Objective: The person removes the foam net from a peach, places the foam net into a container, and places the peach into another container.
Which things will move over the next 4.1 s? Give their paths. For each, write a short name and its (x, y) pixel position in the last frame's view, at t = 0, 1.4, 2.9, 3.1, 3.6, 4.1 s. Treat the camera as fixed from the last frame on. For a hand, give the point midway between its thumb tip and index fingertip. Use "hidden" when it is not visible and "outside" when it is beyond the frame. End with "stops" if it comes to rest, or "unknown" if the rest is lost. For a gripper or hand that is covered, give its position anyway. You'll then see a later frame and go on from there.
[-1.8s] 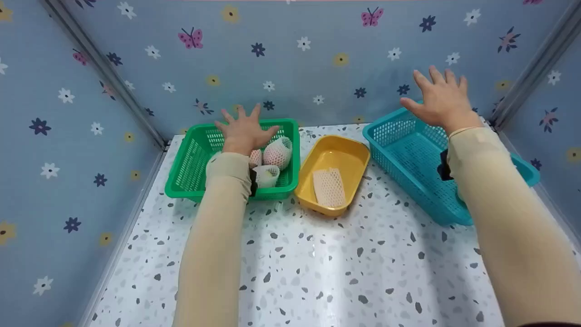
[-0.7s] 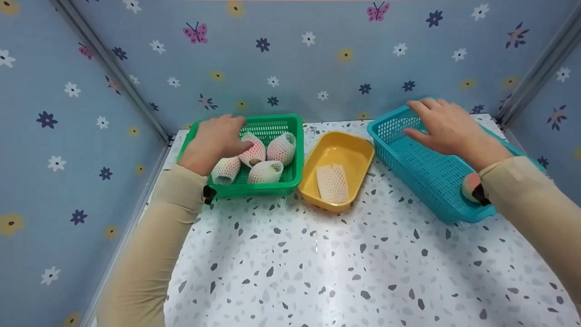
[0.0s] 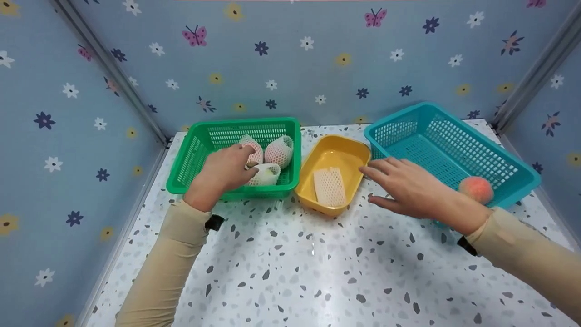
yellow-pink peach: (263, 175) (264, 173) (258, 172) (258, 170) (259, 163) (263, 157)
white foam net: (266, 175) (268, 172) (263, 171) (264, 168) (263, 162) (267, 157)
left hand: (250, 157) (267, 167) (258, 172) (258, 169) (258, 162) (261, 153)
right hand: (356, 182) (359, 243) (349, 214) (351, 214) (353, 215) (364, 212)

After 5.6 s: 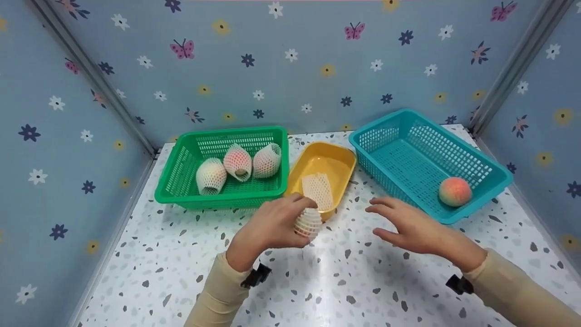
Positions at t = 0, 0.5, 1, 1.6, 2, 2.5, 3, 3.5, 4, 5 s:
yellow-pink peach: (306, 223) (313, 229) (322, 234) (326, 235) (327, 235) (331, 234) (329, 235) (329, 235) (331, 233) (326, 235)
white foam net: (308, 223) (314, 229) (324, 234) (329, 235) (330, 235) (334, 234) (332, 235) (330, 235) (333, 233) (326, 236)
left hand: (305, 221) (313, 227) (322, 231) (326, 232) (325, 233) (328, 230) (327, 230) (325, 231) (329, 230) (315, 211)
right hand: (361, 218) (360, 220) (364, 225) (366, 226) (366, 226) (369, 226) (368, 228) (368, 228) (364, 227) (351, 223)

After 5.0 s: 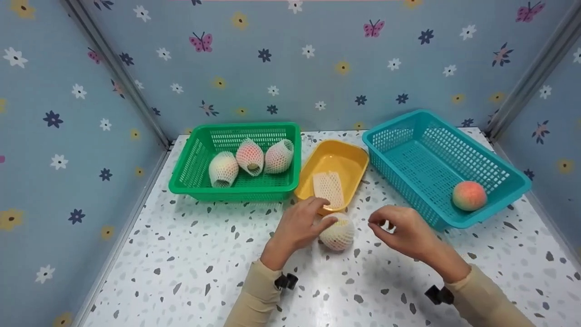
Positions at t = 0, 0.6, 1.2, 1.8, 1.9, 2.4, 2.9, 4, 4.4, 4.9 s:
white foam net: (337, 233) (331, 233) (332, 233) (333, 230) (334, 230) (336, 230) (336, 227) (355, 207) (359, 198) (352, 186)
left hand: (326, 208) (303, 200) (307, 200) (308, 202) (308, 202) (308, 205) (309, 206) (306, 209) stops
right hand: (363, 221) (323, 219) (324, 222) (328, 215) (328, 214) (331, 212) (336, 206) (359, 192) (366, 185) (361, 171)

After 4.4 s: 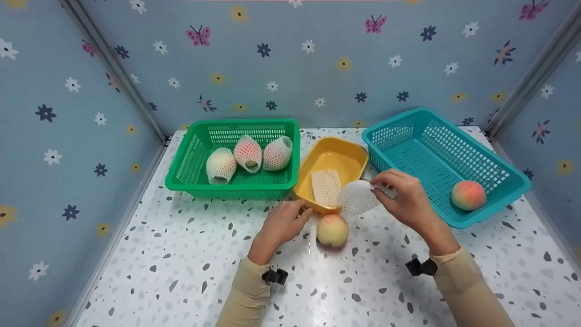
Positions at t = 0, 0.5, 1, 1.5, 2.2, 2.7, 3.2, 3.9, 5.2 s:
white foam net: (359, 197) (351, 184) (343, 168) (338, 164) (331, 172) (332, 172) (330, 174) (330, 173) (326, 183)
right hand: (365, 184) (360, 170) (351, 160) (342, 153) (328, 157) (329, 158) (328, 164) (326, 160) (319, 188)

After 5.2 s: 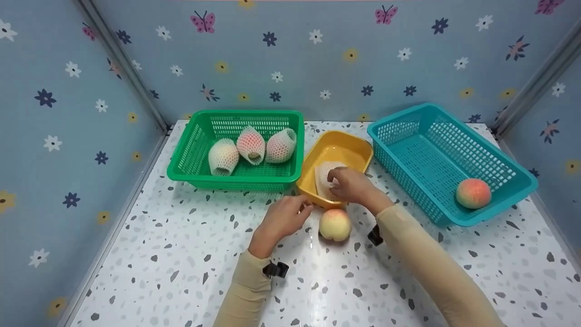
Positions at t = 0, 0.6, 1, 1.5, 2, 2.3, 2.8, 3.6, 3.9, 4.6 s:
right hand: (322, 182) (320, 182) (319, 182) (319, 182) (320, 183) (319, 182) (319, 182) (322, 176) (325, 175) (317, 218)

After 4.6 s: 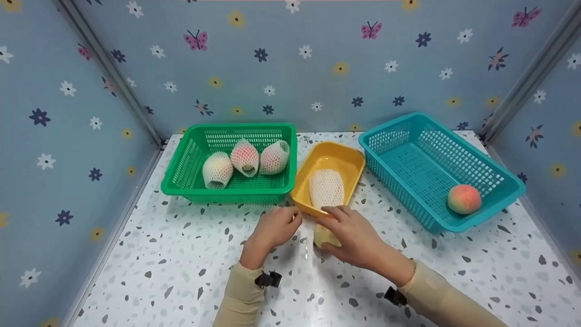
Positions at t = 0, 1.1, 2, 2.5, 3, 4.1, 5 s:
yellow-pink peach: (328, 234) (327, 235) (327, 236) (329, 237) (342, 232) (422, 185) (436, 193)
right hand: (311, 228) (313, 235) (312, 231) (313, 234) (326, 227) (406, 180) (420, 188)

